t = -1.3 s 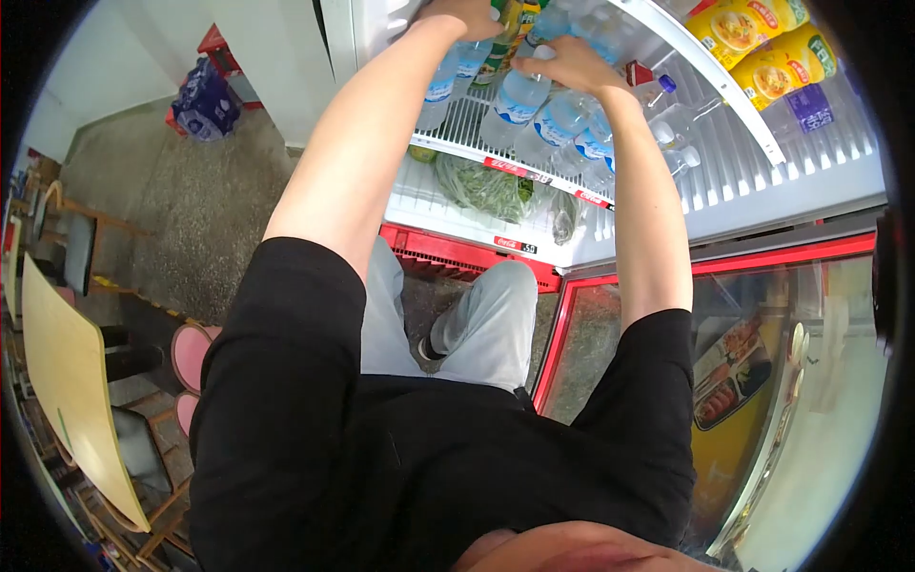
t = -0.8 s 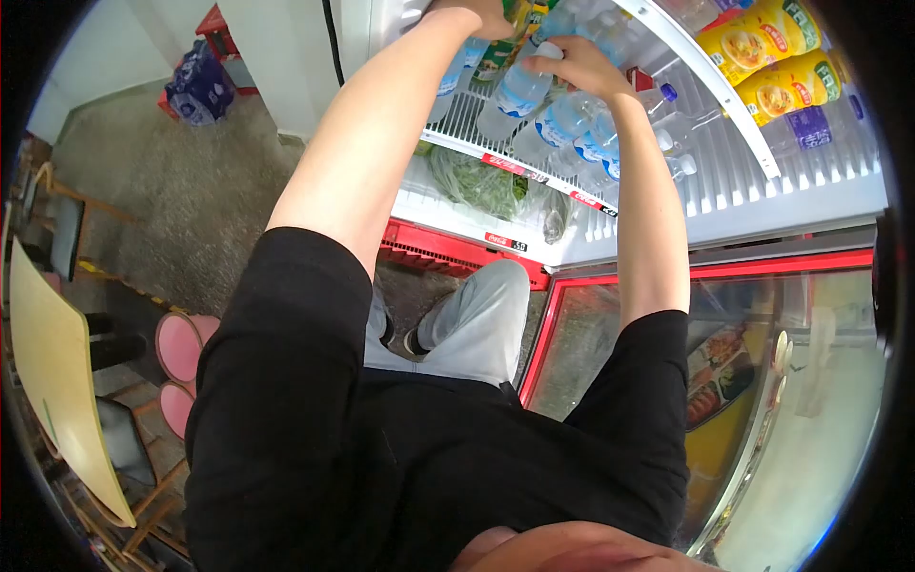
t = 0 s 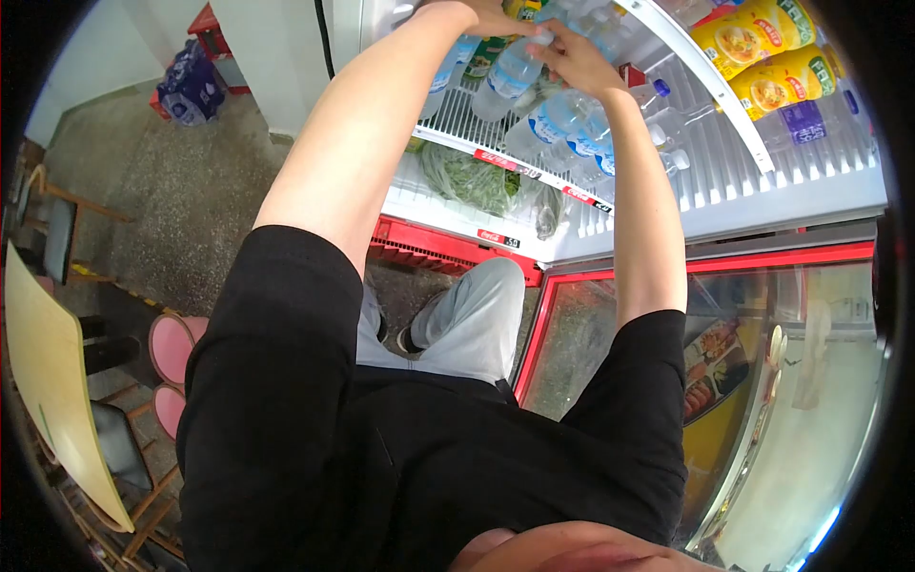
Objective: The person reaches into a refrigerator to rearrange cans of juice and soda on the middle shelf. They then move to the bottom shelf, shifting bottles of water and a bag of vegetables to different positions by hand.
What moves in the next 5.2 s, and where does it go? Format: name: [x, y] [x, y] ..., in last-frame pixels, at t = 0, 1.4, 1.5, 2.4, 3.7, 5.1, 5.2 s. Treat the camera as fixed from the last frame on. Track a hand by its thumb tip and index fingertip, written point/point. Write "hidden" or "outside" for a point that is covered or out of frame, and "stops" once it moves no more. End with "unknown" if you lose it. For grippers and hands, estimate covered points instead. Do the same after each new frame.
left hand: [544, 35]/outside [518, 38]/[488, 10] [519, 40]/[491, 11] [503, 35]/[488, 7] [501, 37]/[491, 14] [502, 31]/outside [510, 14]/outside
right hand: [525, 47]/[536, 31] [554, 37]/[554, 33] [557, 35]/[557, 35] [557, 40]/[570, 42] [551, 47]/[560, 50] stops

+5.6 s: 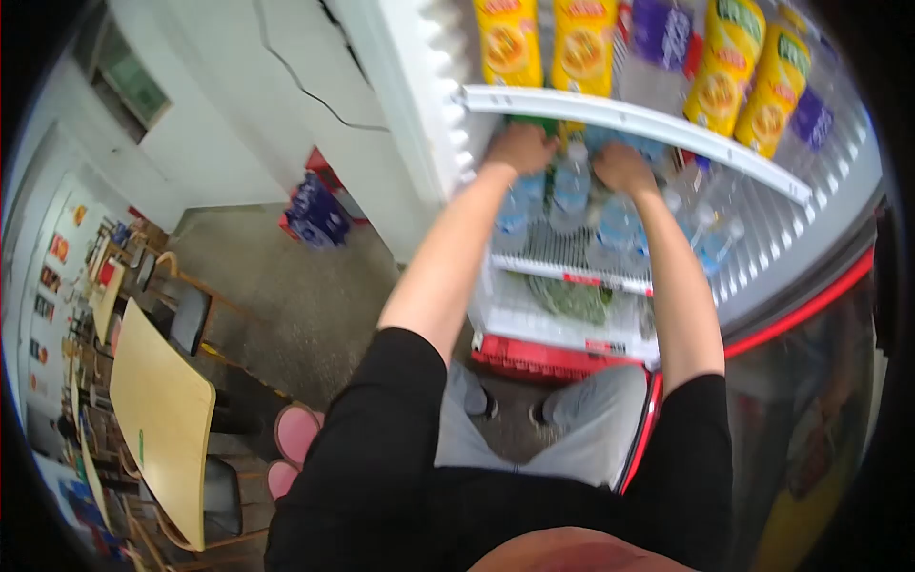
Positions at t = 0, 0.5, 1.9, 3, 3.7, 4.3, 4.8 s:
clear water bottle with blue label: [615, 229] [615, 229] [567, 224] stops
left hand: [555, 140]/[540, 145] [557, 144]/[535, 131] [560, 146]/[542, 135] [585, 171]/[562, 133] [590, 183]/[556, 155] [589, 184]/[552, 164] [591, 191]/[568, 171]
right hand: [596, 157]/[604, 162] [589, 155]/[596, 150] [555, 187]/[568, 167] [620, 165]/[634, 169] [598, 163]/[609, 160] [611, 160]/[624, 162] [622, 159]/[633, 164]

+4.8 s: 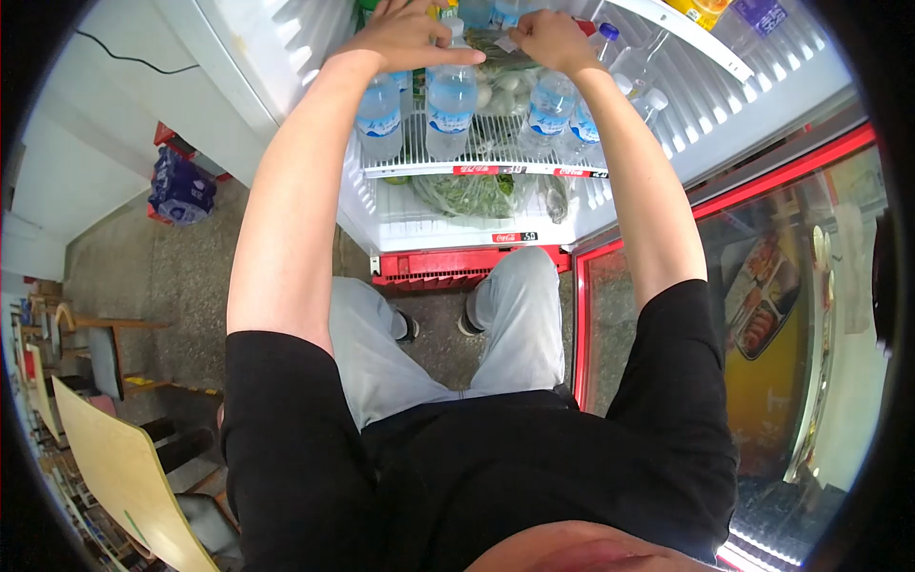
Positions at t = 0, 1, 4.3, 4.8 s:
left hand: [476, 65]/[442, 50] [452, 69]/[438, 47] unknown

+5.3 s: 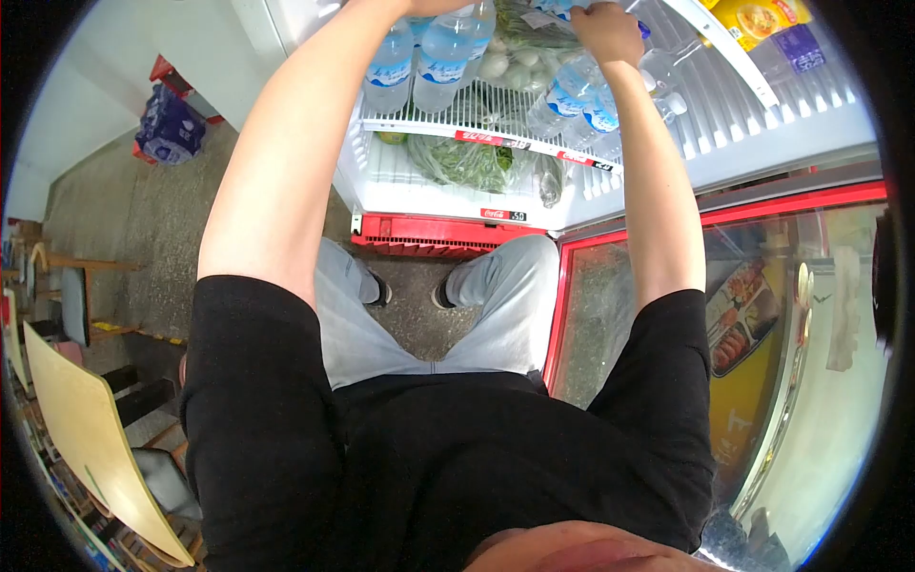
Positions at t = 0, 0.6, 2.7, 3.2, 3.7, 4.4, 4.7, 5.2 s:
clear water bottle with blue label: [565, 97] [565, 97] hidden hidden [511, 67] stops

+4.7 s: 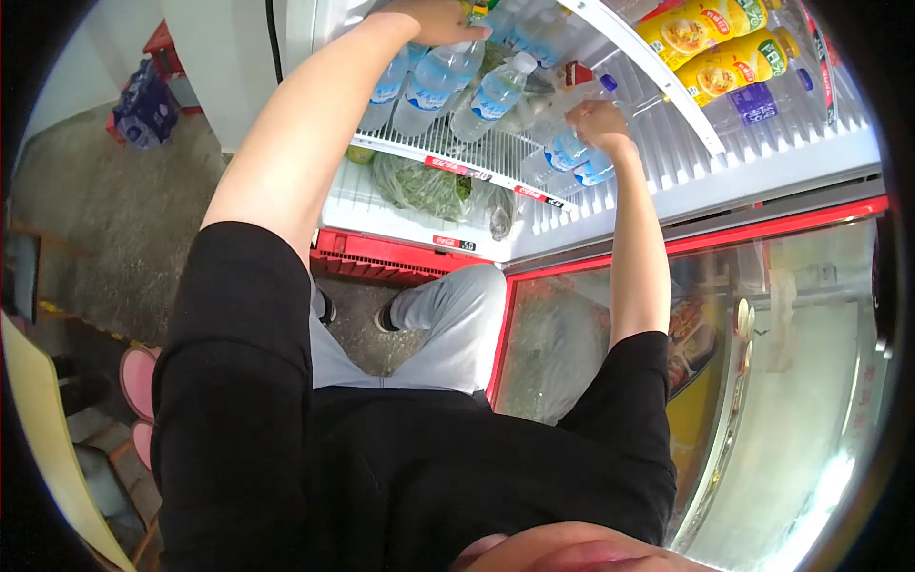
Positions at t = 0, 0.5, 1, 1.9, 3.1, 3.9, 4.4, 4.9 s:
clear water bottle with blue label: [563, 149] [562, 152] [562, 139] [532, 122] [528, 125] [555, 153] [561, 152] [565, 152]
right hand: [567, 111]/[573, 114] [587, 95]/[581, 106] [569, 71]/[554, 90] [553, 62]/[540, 75] [550, 62]/[548, 69] [581, 93]/[570, 110] unknown

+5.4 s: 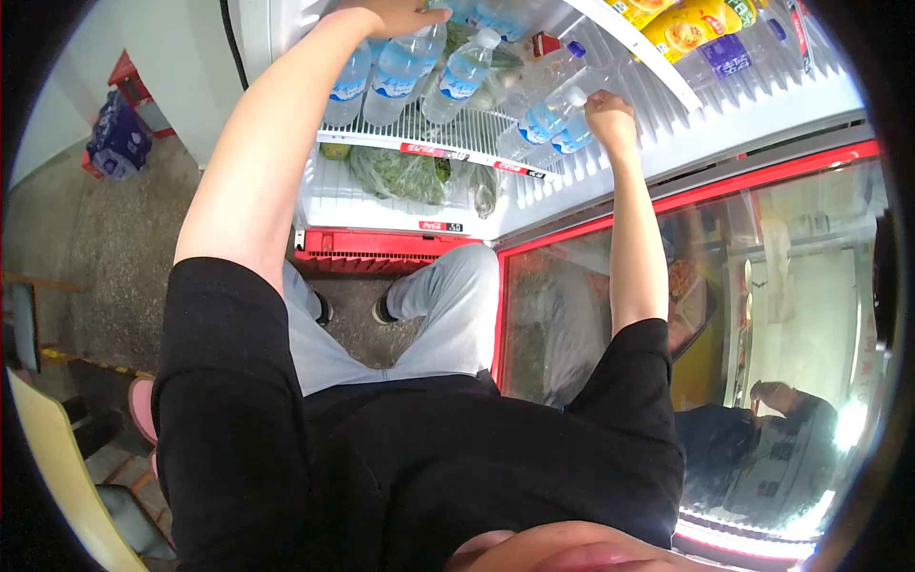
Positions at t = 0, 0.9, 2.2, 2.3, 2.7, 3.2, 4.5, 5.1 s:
clear water bottle with blue label: [460, 79] [460, 79] [460, 79] [460, 79] [460, 79] [460, 79] [498, 107] [512, 116]
left hand: [443, 15]/[407, 15] [446, 17]/[410, 20] [443, 14]/[405, 18] [444, 14]/[408, 17] [452, 17]/[420, 13] [517, 52]/[516, 24] [534, 85]/[525, 59] [547, 98]/[537, 67]
right hand: [590, 99]/[592, 98] [564, 102]/[569, 88] [532, 63]/[536, 74] [533, 61]/[537, 75] [534, 60]/[540, 75] [535, 65]/[536, 70] [535, 65]/[539, 77] [536, 60]/[542, 75]

